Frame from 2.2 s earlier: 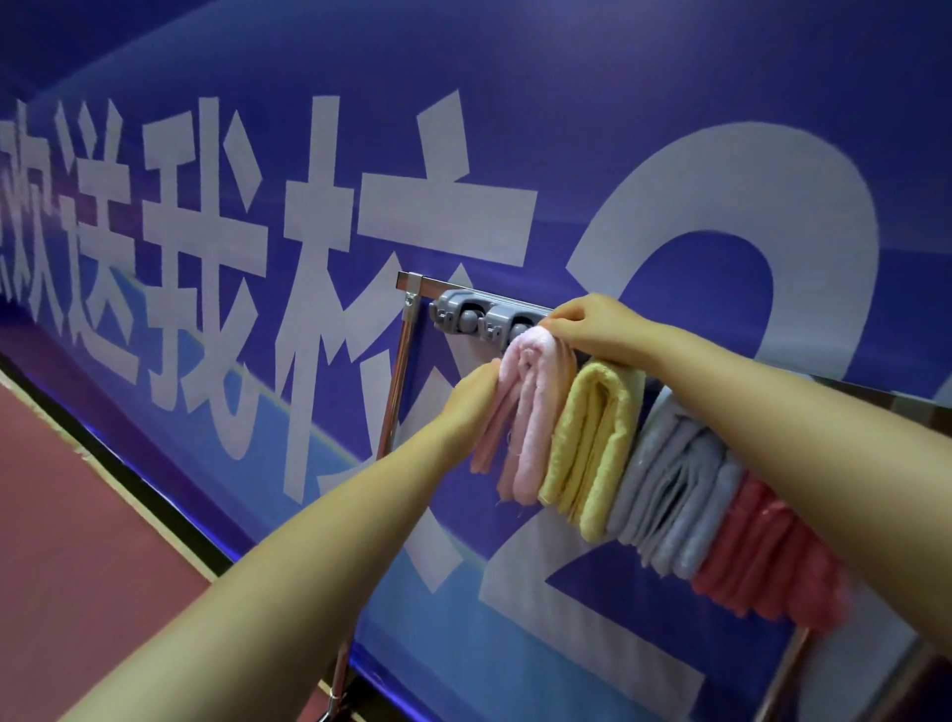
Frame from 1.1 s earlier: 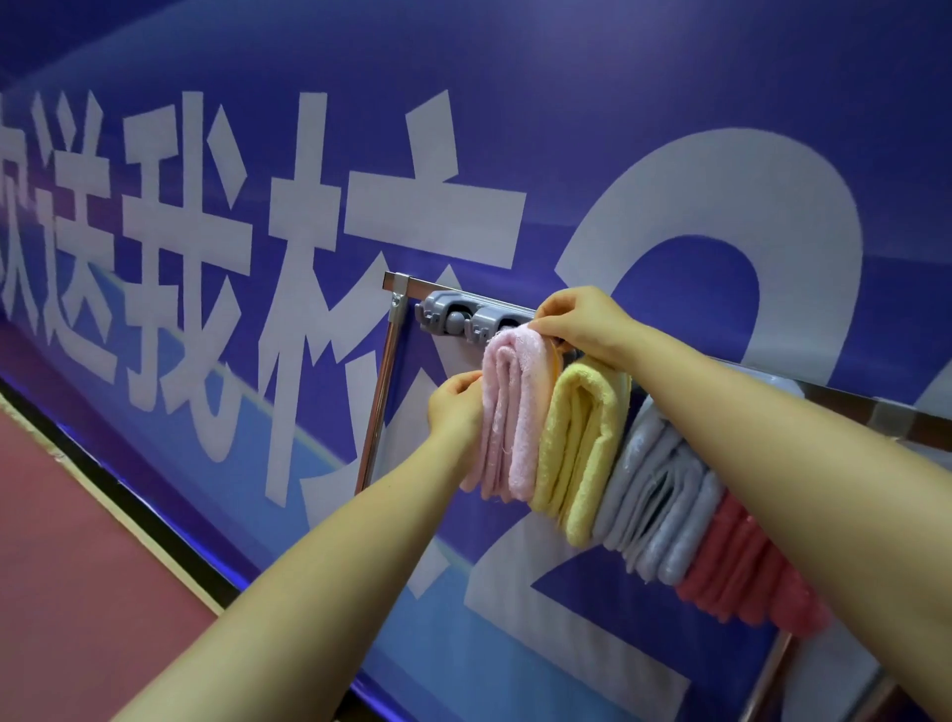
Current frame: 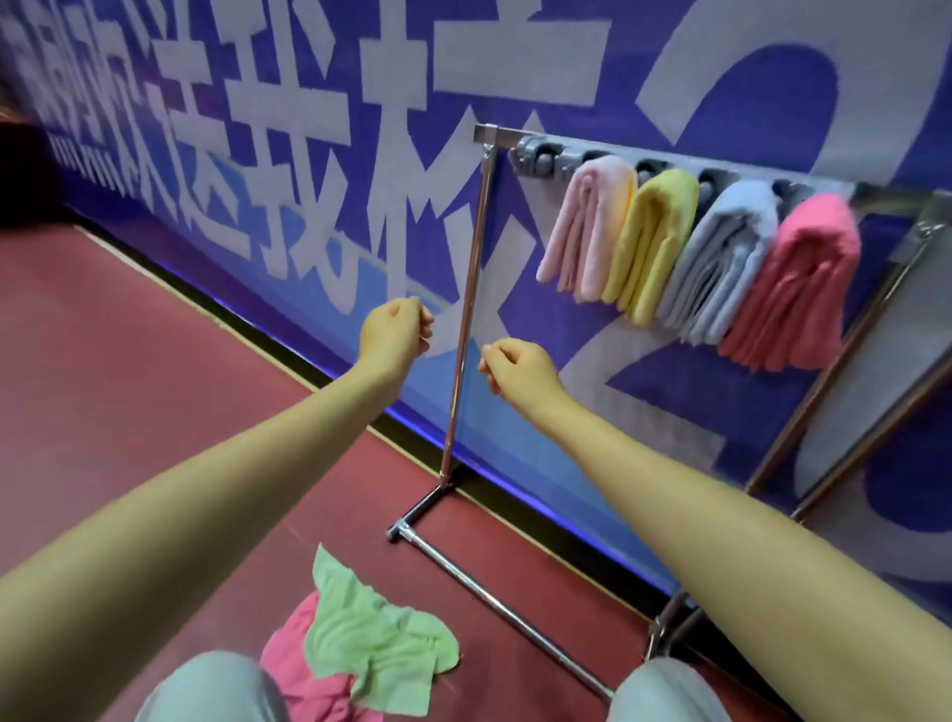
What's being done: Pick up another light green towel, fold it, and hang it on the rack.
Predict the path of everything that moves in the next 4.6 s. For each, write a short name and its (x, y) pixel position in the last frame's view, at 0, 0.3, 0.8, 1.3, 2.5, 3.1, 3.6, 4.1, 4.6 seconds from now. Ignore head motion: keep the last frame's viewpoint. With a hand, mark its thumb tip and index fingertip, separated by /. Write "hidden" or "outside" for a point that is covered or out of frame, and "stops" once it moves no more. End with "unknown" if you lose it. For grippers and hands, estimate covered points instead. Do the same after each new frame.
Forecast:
light green towel: (375, 637) (375, 637) (375, 637) (376, 629) (461, 679) outside outside outside outside
left hand: (413, 311)/(429, 324) (380, 465)/(397, 476) (393, 619)/(406, 625) (424, 663)/(419, 658) (443, 619)/(457, 628) (414, 653)/(425, 676) (370, 639)/(378, 675) (308, 624)/(328, 647) (457, 686)/(465, 697)
right hand: (486, 353)/(482, 377) (460, 518)/(451, 541) (463, 660)/(455, 673) (450, 664)/(439, 657) (500, 623)/(493, 635) (472, 708)/outside outside (476, 717)/outside (474, 675)/(457, 689)

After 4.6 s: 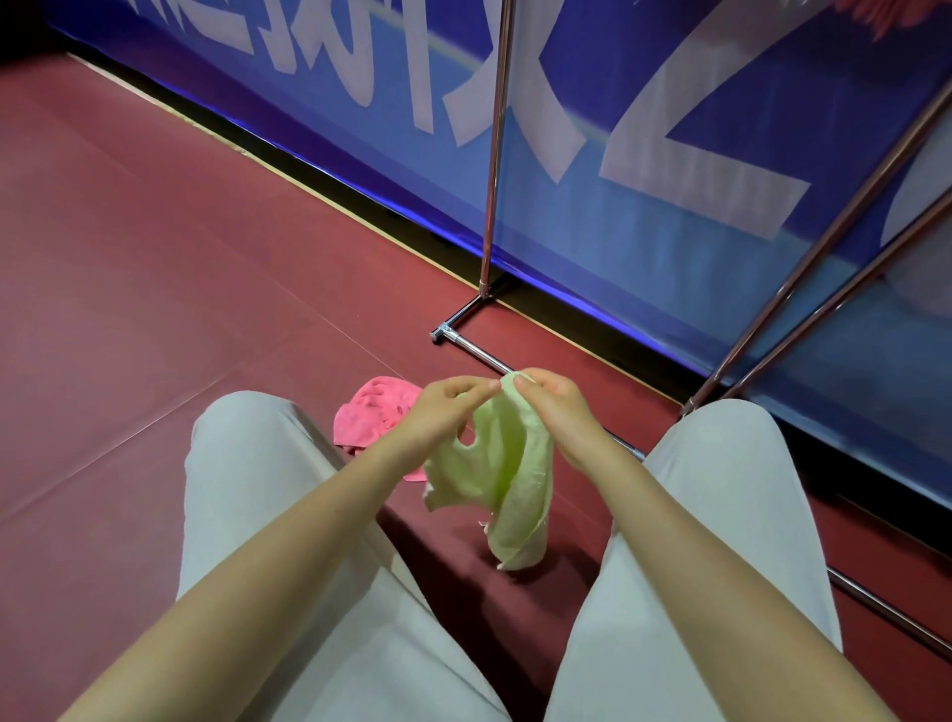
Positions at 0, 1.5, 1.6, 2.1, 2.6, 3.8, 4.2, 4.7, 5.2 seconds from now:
light green towel: (501, 464) (487, 457) (493, 461) (474, 456) (429, 390) (464, 461) (463, 433) (492, 406) (458, 436)
left hand: (498, 381)/(505, 390) (450, 380)/(472, 386) (460, 375)/(483, 376) (478, 373)/(478, 388) (374, 329)/(382, 340) (448, 336)/(455, 352) (465, 372)/(458, 383) (427, 358)/(436, 369) (453, 344)/(468, 357)
right hand: (514, 380)/(498, 387) (504, 390)/(493, 395) (501, 391)/(492, 396) (505, 389)/(502, 399) (502, 409)/(515, 433) (467, 397)/(468, 403) (517, 363)/(508, 370) (552, 348)/(542, 357) (506, 375)/(497, 368)

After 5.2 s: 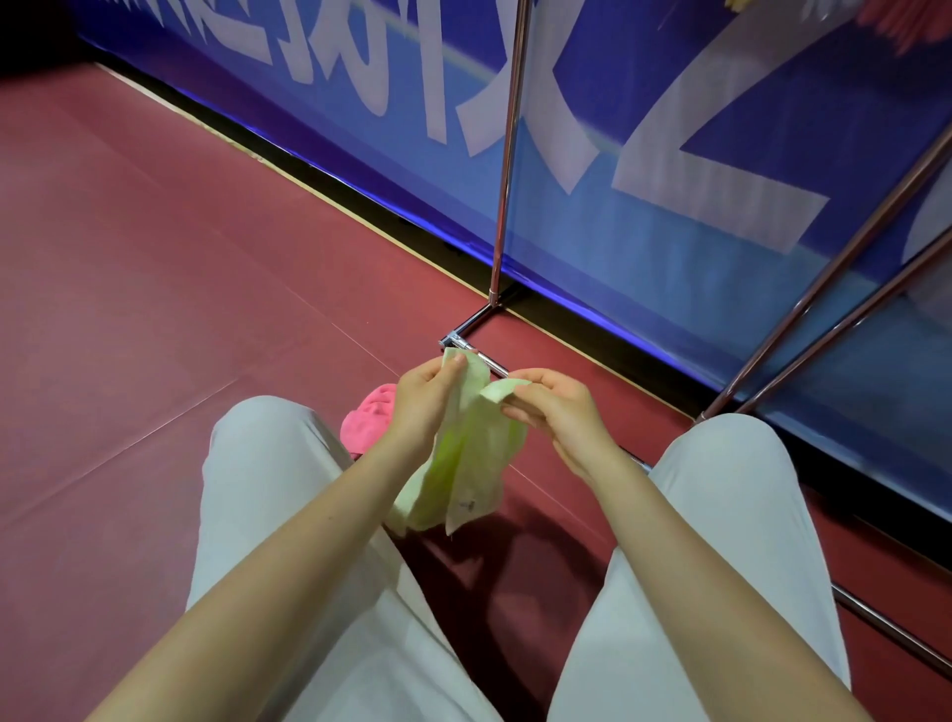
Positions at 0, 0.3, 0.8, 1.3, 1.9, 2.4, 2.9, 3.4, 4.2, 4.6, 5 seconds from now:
light green towel: (464, 450) (480, 448) (505, 449) (501, 461) (516, 478) (470, 435) (424, 441) (405, 433) (418, 432) (455, 424) (484, 403)
left hand: (461, 357)/(476, 369) (468, 362)/(489, 372) (471, 370)/(495, 378) (505, 378)/(530, 384) (523, 380)/(540, 394) (443, 342)/(458, 357) (364, 315)/(384, 330) (316, 314)/(338, 331) (321, 314)/(319, 344) (310, 336)/(311, 355) (338, 330)/(346, 351)
right hand: (513, 389)/(505, 382) (516, 385)/(509, 393) (508, 383)/(505, 393) (519, 375)/(517, 387) (518, 377)/(527, 393) (492, 413)/(497, 421) (483, 446)/(487, 466) (492, 462)/(500, 436) (535, 446)/(540, 451) (587, 380)/(582, 380) (629, 363)/(621, 363)

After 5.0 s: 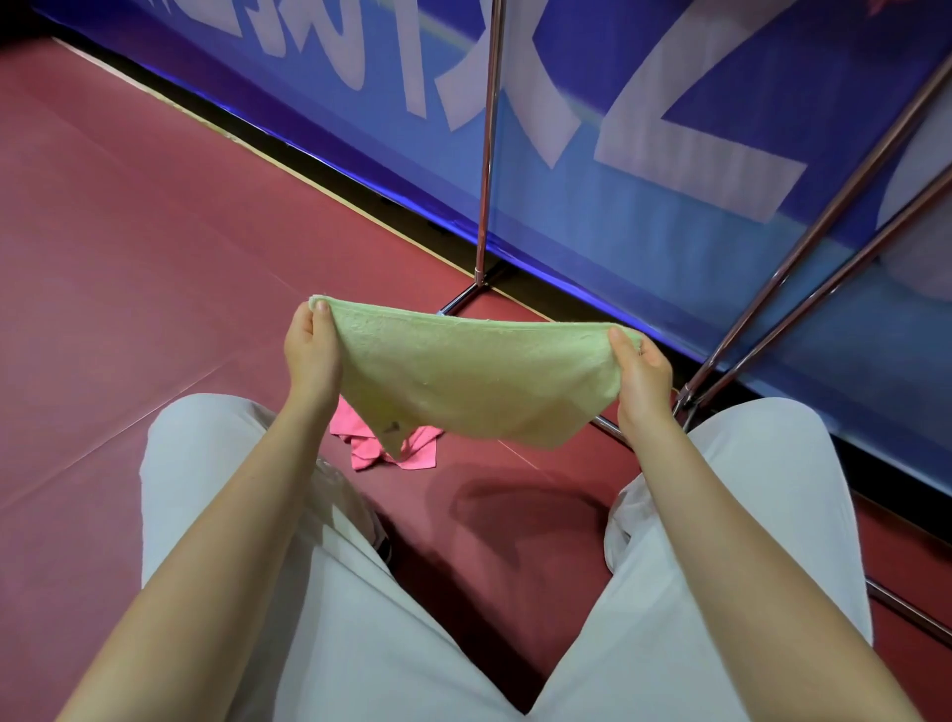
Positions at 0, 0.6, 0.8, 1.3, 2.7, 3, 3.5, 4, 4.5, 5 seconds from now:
light green towel: (469, 375) (483, 412) (490, 406) (493, 423) (489, 436) (485, 437) (470, 424) (456, 398) (453, 430) (456, 392)
left hand: (319, 306)/(329, 327) (348, 332)/(347, 349) (379, 341)/(389, 346) (477, 354)/(499, 356) (490, 356)/(510, 359) (492, 358)/(517, 366) (463, 334)/(469, 357) (432, 325)/(430, 350) (459, 341)/(457, 367) (410, 315)/(429, 300)
right hand: (611, 332)/(603, 332) (609, 349)/(604, 349) (594, 358)/(591, 356) (530, 354)/(525, 364) (500, 358)/(499, 364) (505, 359)/(507, 372) (489, 373)/(493, 376) (503, 375)/(508, 370) (517, 390)/(520, 393) (516, 357)/(519, 358)

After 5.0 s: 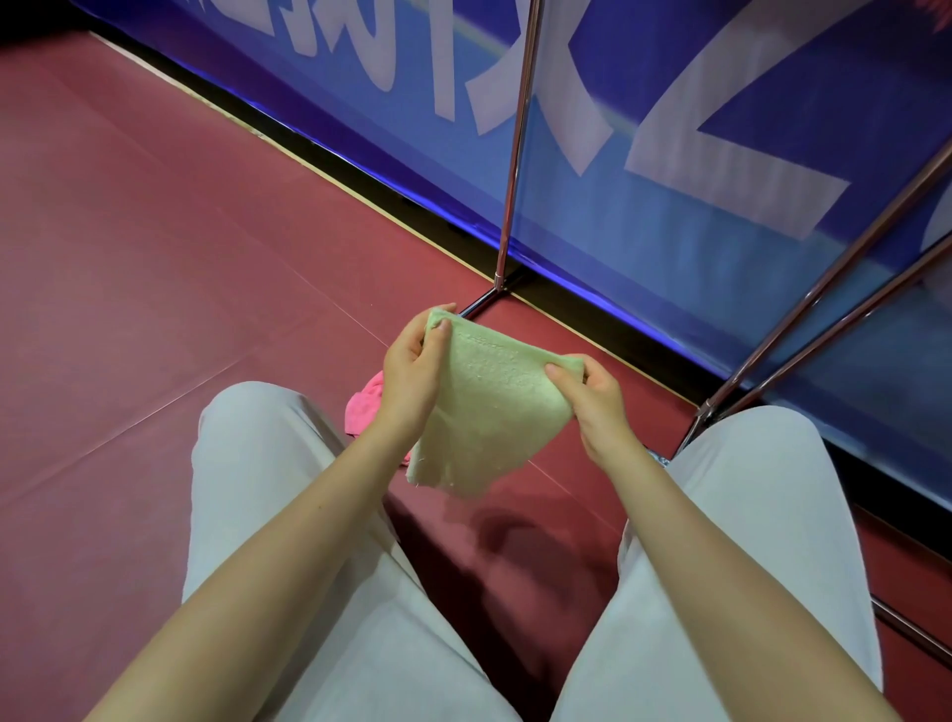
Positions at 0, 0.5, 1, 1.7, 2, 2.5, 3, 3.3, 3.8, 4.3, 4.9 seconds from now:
light green towel: (483, 402) (523, 433) (525, 433) (520, 420) (529, 423) (489, 408) (453, 385) (452, 370) (493, 179) outside outside
left hand: (442, 322)/(462, 307) (477, 356)/(496, 351) (522, 355)/(541, 353) (506, 330)/(531, 346) (519, 354)/(529, 355) (486, 335)/(499, 335) (420, 288)/(432, 282) (418, 280)/(430, 279) (446, 33)/(453, 32) outside outside
right hand: (545, 369)/(548, 369) (567, 369)/(568, 371) (548, 362)/(531, 360) (528, 362)/(536, 369) (534, 358)/(535, 362) (491, 397)/(497, 382) (469, 455)/(469, 448) (460, 439)/(462, 431) (503, 219)/(511, 220) outside outside

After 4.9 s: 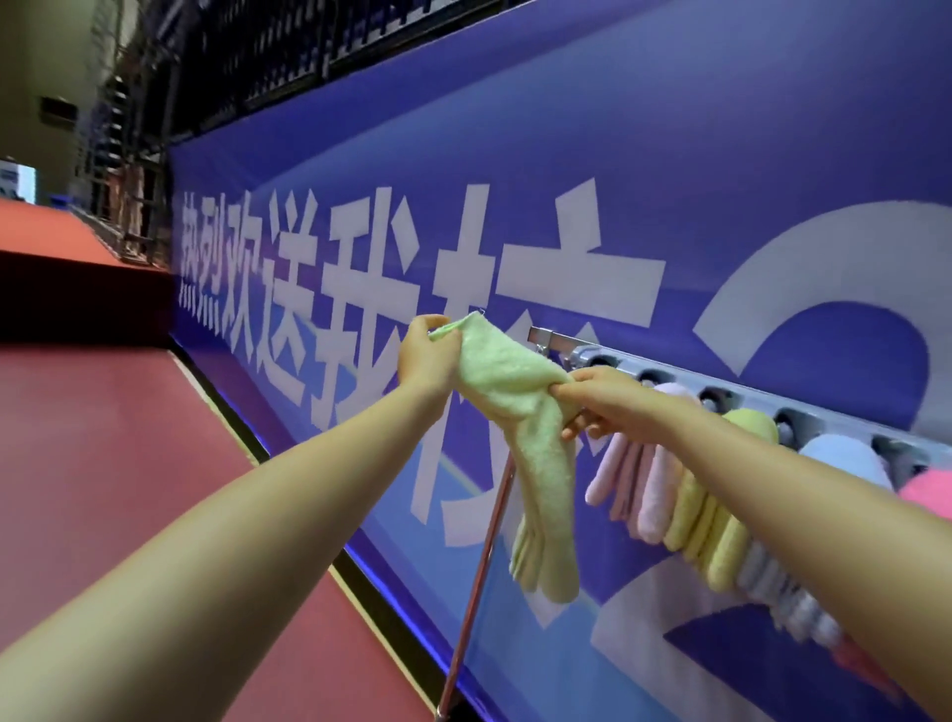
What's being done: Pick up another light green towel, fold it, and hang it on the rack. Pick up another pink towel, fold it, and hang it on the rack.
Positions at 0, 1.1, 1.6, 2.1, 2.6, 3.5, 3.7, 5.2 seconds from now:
light green towel: (533, 417) (614, 375) (600, 409) (592, 423) (597, 429) (585, 434) (585, 434) hidden
left hand: (451, 332)/(447, 317) (527, 349)/(528, 329) (553, 433)/(562, 433) (546, 456)/(542, 441) (572, 440)/(590, 454) (465, 394)/(494, 421) (416, 451)/(436, 489) outside
right hand: (554, 391)/(548, 401) (635, 347)/(643, 361) (605, 363)/(610, 371) (607, 367)/(603, 372) (611, 369)/(597, 378) (590, 416)/(574, 436) (516, 505)/(499, 527) outside

